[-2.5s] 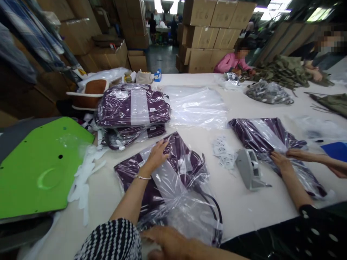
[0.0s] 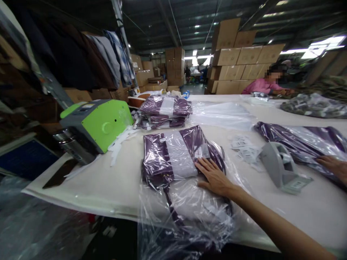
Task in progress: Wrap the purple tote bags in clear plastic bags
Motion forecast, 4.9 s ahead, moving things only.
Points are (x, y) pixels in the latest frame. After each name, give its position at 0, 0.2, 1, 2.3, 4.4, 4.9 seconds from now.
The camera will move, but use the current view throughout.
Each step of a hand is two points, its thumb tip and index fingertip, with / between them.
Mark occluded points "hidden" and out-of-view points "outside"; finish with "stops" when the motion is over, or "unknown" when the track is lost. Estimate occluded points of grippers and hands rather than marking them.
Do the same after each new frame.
purple tote bag in clear plastic bag: (180, 172) (181, 173) (181, 173) (188, 176) (183, 174) (187, 171)
right hand: (198, 183)/(194, 164) (213, 198)/(211, 176) (210, 164)/(211, 154) (212, 193)/(205, 184) (197, 150)/(199, 144) (228, 166)/(231, 154)

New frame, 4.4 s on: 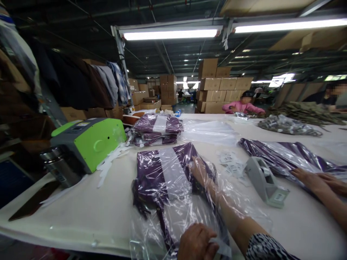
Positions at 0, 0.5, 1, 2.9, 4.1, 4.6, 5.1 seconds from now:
purple tote bag in clear plastic bag: (175, 191) (179, 188) (179, 187) (181, 166) (193, 180) (192, 184) (196, 187)
left hand: (216, 249)/(215, 238) (170, 190)/(166, 177) (154, 181)/(149, 170) (227, 167)/(220, 166) (191, 187)/(192, 177) (144, 255)/(139, 243) (145, 259)/outside
right hand: (189, 166)/(190, 159) (217, 181)/(219, 168) (232, 203)/(223, 187) (332, 173)/(318, 171) (245, 246)/(239, 246) (277, 238)/(277, 231) (277, 239)/(279, 243)

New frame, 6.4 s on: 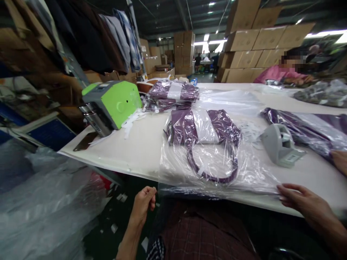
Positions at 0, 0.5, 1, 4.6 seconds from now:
purple tote bag in clear plastic bag: (206, 144) (207, 144) (202, 145) (210, 135)
left hand: (156, 187)/(153, 195) (155, 188)/(153, 195) (149, 195)/(150, 200) (173, 160)/(167, 172)
right hand: (277, 190)/(283, 187) (276, 191)/(282, 189) (204, 186)/(204, 183) (176, 184)/(171, 158)

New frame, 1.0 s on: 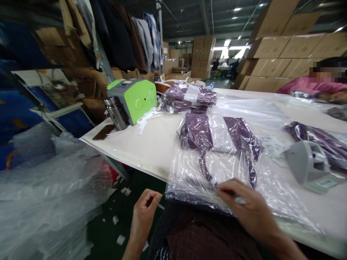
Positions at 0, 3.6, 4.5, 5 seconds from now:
purple tote bag in clear plastic bag: (221, 152) (230, 143) (220, 145) (219, 145)
left hand: (160, 194)/(160, 200) (190, 163)/(181, 175) (202, 141)/(201, 142) (217, 154)/(220, 146)
right hand: (221, 196)/(221, 193) (191, 189)/(187, 161) (222, 143)/(221, 144) (227, 139)/(228, 138)

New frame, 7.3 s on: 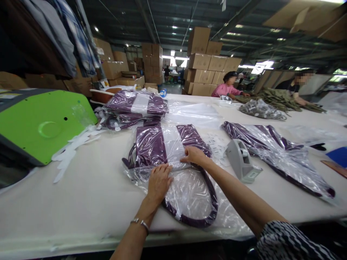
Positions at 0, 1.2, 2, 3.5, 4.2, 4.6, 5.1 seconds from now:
purple tote bag in clear plastic bag: (173, 165) (174, 171) (176, 178) (175, 180) (173, 184) (172, 190) (164, 175)
left hand: (170, 177)/(173, 166) (140, 161)/(136, 156) (183, 213)/(187, 211) (172, 221)/(179, 218) (145, 248)/(160, 235) outside/(143, 256) (127, 232)/(132, 229)
right hand: (179, 160)/(184, 151) (209, 175)/(217, 179) outside outside outside outside (169, 175)/(166, 174)

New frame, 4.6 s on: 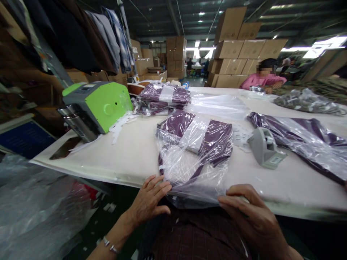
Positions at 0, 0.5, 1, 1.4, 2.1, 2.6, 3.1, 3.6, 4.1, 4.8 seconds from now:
purple tote bag in clear plastic bag: (195, 150) (188, 142) (190, 143) (191, 143) (192, 142) (190, 143) (188, 143) (186, 145) (191, 139) (191, 141)
left hand: (171, 207)/(172, 188) (162, 174)/(164, 175) (167, 173)/(167, 176) (167, 172)/(165, 178) (192, 158)/(190, 147) stops
right hand: (226, 204)/(219, 201) (193, 141)/(190, 142) (188, 143)/(186, 145) (188, 142)/(188, 144) (188, 143)/(191, 145) (261, 136)/(262, 137) (278, 143)/(281, 148) (285, 164)/(290, 169) (192, 144)/(194, 147) (195, 141)/(196, 134)

